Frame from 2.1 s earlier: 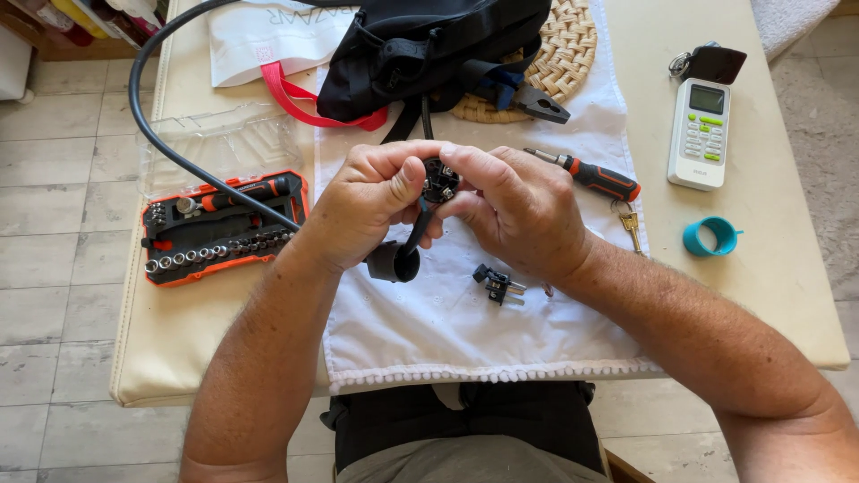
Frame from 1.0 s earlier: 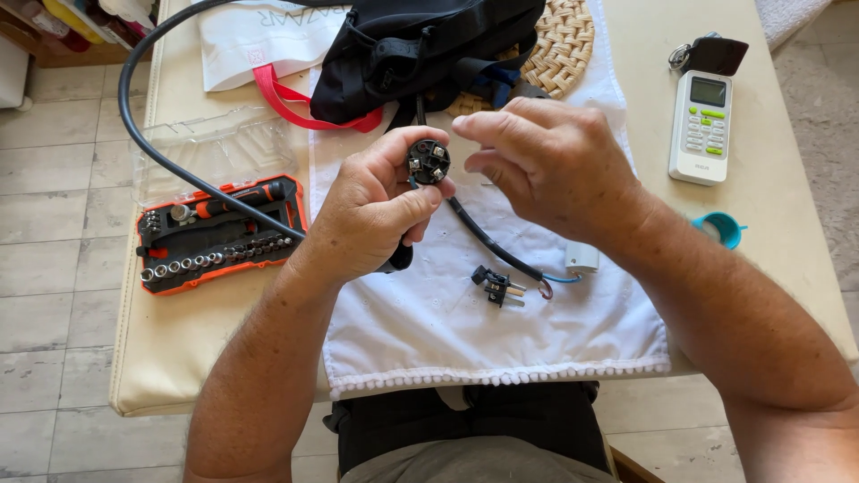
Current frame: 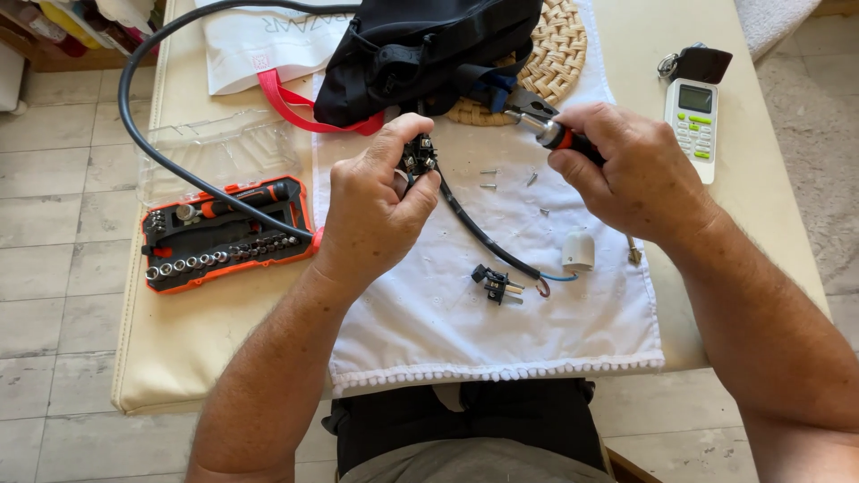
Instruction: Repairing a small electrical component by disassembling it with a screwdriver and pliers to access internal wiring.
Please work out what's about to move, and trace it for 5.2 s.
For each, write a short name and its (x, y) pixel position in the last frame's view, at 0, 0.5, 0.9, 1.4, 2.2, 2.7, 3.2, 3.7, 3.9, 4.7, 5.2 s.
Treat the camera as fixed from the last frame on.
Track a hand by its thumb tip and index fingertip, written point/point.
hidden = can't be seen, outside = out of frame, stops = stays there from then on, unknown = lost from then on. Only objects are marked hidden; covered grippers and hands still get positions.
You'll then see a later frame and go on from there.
black round plug on a dark power cable: (419, 157) (397, 146) (401, 150) (404, 152) (412, 159) (411, 159) (412, 160) (411, 162) (413, 163) stops
black and orange ratchet screwdriver: (566, 138) (489, 146) (480, 158) (477, 161) (485, 168) (487, 171) (490, 175) (489, 172) (493, 173) stops
left hand: (428, 178)/(434, 131) (401, 160)/(396, 105) (406, 161)/(400, 111) (410, 164)/(401, 113) (410, 174)/(404, 120) (408, 174)/(404, 121) (411, 174)/(405, 121) (411, 175)/(409, 123) (416, 174)/(410, 125) (418, 177)/(413, 131) (419, 177)/(414, 131)
right hand: (558, 154)/(559, 122) (484, 136)/(495, 142) (473, 152)/(479, 155) (469, 155)/(473, 155) (486, 163)/(498, 159) (487, 174)/(501, 162) (491, 170)/(507, 165) (476, 181)/(505, 169) (486, 172)/(508, 167) (471, 184)/(504, 164) (471, 188)/(503, 167)

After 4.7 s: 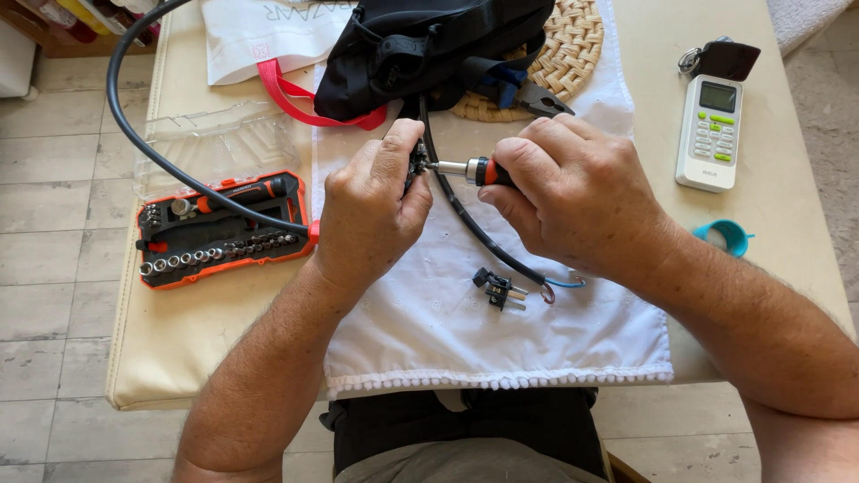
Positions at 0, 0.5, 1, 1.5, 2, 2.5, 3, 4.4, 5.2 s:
black round plug on a dark power cable: (417, 161) (419, 161) (421, 163) (426, 166) (420, 156) (366, 138) (377, 149) (381, 174) (392, 185)
black and orange ratchet screwdriver: (498, 172) (498, 177) (503, 179) (506, 188) (512, 174) (547, 160) (531, 181) (471, 190) (470, 207)
left hand: (420, 173)/(415, 124) (421, 173)/(417, 125) (425, 175)/(420, 126) (423, 180)/(426, 130) (430, 173)/(438, 133) (344, 142)/(386, 105) (371, 165)/(408, 108) (374, 108)/(391, 180) (374, 139)/(386, 190)
right hand: (475, 182)/(510, 162) (475, 186)/(509, 165) (488, 189)/(511, 165) (491, 177)/(512, 217) (489, 178)/(502, 163) (518, 173)/(562, 143) (505, 201)/(536, 163) (458, 189)/(462, 175) (458, 220)/(462, 184)

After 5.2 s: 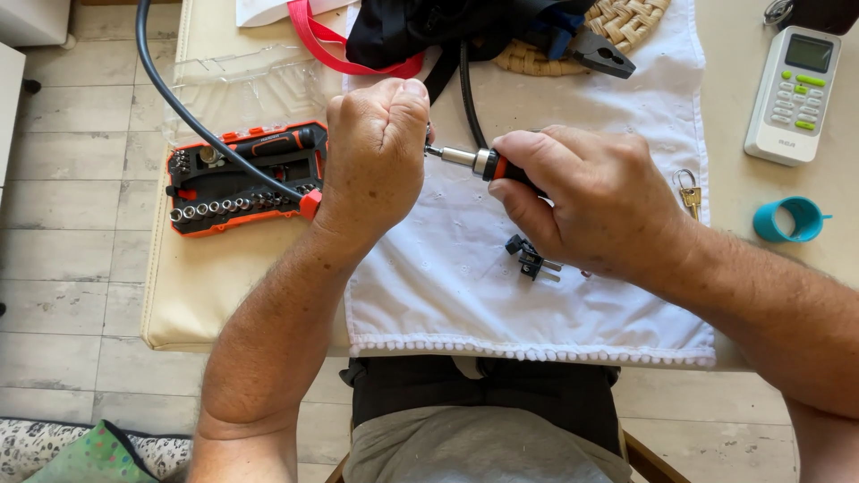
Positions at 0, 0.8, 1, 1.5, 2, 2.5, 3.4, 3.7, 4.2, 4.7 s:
left hand: (410, 87)/(419, 146) (404, 90)/(416, 147) (405, 81)/(417, 145) (413, 88)/(416, 153) (407, 85)/(429, 137) (413, 69)/(429, 146) (416, 77)/(426, 150) (417, 80)/(421, 154) (432, 73)/(419, 151) (427, 95)/(427, 161)
right hand: (497, 181)/(503, 142) (501, 167)/(505, 143) (502, 170)/(509, 143) (504, 176)/(501, 195) (519, 161)/(525, 132) (507, 164)/(514, 144) (515, 182)/(508, 176) (512, 181)/(504, 186) (511, 186)/(503, 157) (506, 171)/(513, 143)

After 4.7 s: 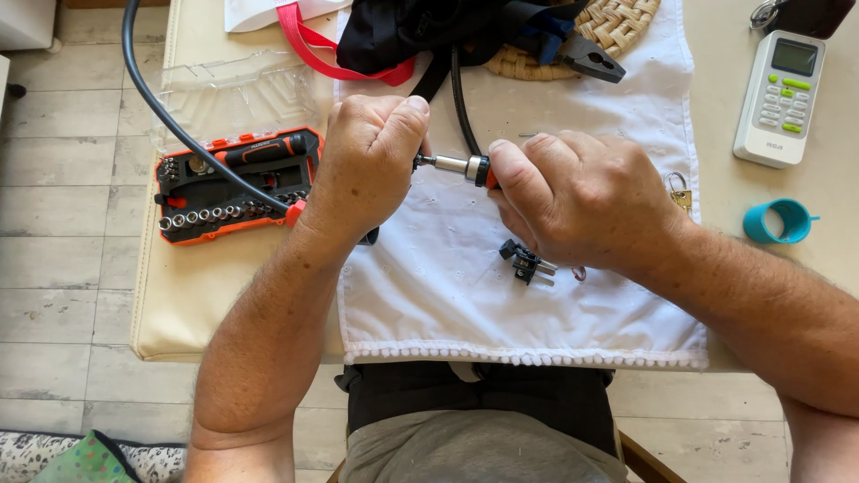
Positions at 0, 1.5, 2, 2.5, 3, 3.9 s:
right hand: (497, 174)/(503, 146) (502, 180)/(503, 206) (504, 177)/(505, 205) (500, 171)/(496, 191) (504, 174)/(508, 144) (499, 183)/(506, 149)

